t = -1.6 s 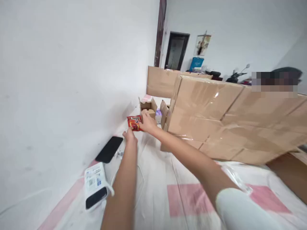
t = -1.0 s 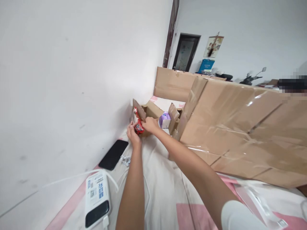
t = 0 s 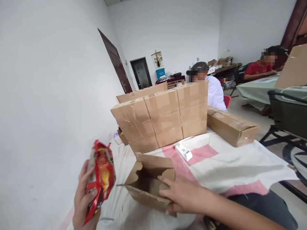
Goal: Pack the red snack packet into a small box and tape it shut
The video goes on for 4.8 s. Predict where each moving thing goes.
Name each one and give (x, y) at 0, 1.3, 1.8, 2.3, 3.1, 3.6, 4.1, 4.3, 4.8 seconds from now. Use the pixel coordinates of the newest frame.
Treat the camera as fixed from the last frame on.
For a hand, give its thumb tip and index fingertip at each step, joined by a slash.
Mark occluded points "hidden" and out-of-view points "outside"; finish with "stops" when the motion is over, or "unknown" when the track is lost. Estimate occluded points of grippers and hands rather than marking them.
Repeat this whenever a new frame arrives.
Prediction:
red snack packet: (100, 179) hidden (167, 178) hidden hidden hidden hidden hidden hidden
small cardboard box: (150, 183) (164, 180) (165, 175) (165, 175) (166, 178) (166, 176) (167, 179) stops
white tape dispenser: (183, 151) (183, 151) (183, 151) (183, 151) (182, 151) (184, 152) (183, 160) stops
right hand: (165, 216)/(163, 196) (183, 193)/(188, 170) (183, 192)/(186, 169) (181, 175)/(174, 160) (182, 147)/(184, 149) (184, 147)/(189, 151) (188, 157)/(195, 159) (187, 158)/(194, 159) (191, 157)/(196, 157)

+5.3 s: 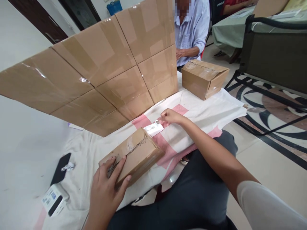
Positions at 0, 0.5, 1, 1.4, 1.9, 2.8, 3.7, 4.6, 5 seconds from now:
small cardboard box: (132, 156) (132, 155) (131, 155) (132, 155) (107, 158) stops
strip of clear tape: (159, 119) (160, 119) (160, 119) (160, 118) (159, 118) (160, 120) (163, 120) (165, 122) (167, 123)
right hand: (161, 122)/(168, 117) (163, 121)/(170, 115) (162, 121)/(168, 115) (161, 119)/(168, 113) (160, 119)/(169, 113) (159, 121)/(173, 116) (162, 119)/(173, 114) (167, 123)/(172, 119) (169, 123)/(170, 122)

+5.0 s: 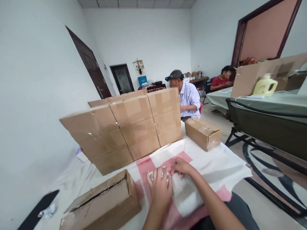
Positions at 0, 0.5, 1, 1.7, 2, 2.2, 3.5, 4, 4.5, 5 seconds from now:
small cardboard box: (102, 204) (102, 204) (102, 204) (102, 204) (102, 204) (102, 204) (102, 204) (102, 204) (109, 201) (113, 206)
strip of clear tape: (170, 171) (170, 170) (171, 169) (171, 171) (171, 171) (172, 169) (173, 163) (167, 169) (158, 176) (147, 186)
right hand: (172, 170)/(174, 170) (172, 168)/(173, 168) (169, 166)/(170, 167) (169, 168)/(171, 170) (169, 168)/(170, 169) (169, 168)/(170, 169) (173, 160)/(181, 164) (158, 188)/(171, 187) (158, 193)/(169, 196) (147, 188)/(164, 188)

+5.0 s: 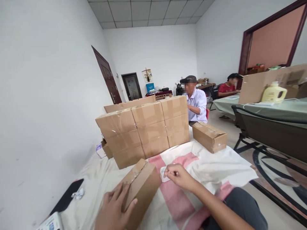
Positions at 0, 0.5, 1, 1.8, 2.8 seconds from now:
small cardboard box: (136, 188) (142, 193) (138, 195) (135, 196) (133, 199)
strip of clear tape: (164, 172) (153, 160) (137, 162) (138, 172) (140, 172)
left hand: (129, 197)/(127, 183) (144, 210)/(142, 191) (148, 211)/(146, 194) (147, 211)/(144, 193) (144, 213)/(143, 194)
right hand: (164, 173)/(177, 175) (151, 160)/(161, 161) (136, 165)/(145, 161) (136, 173)/(140, 169) (134, 173)/(143, 159)

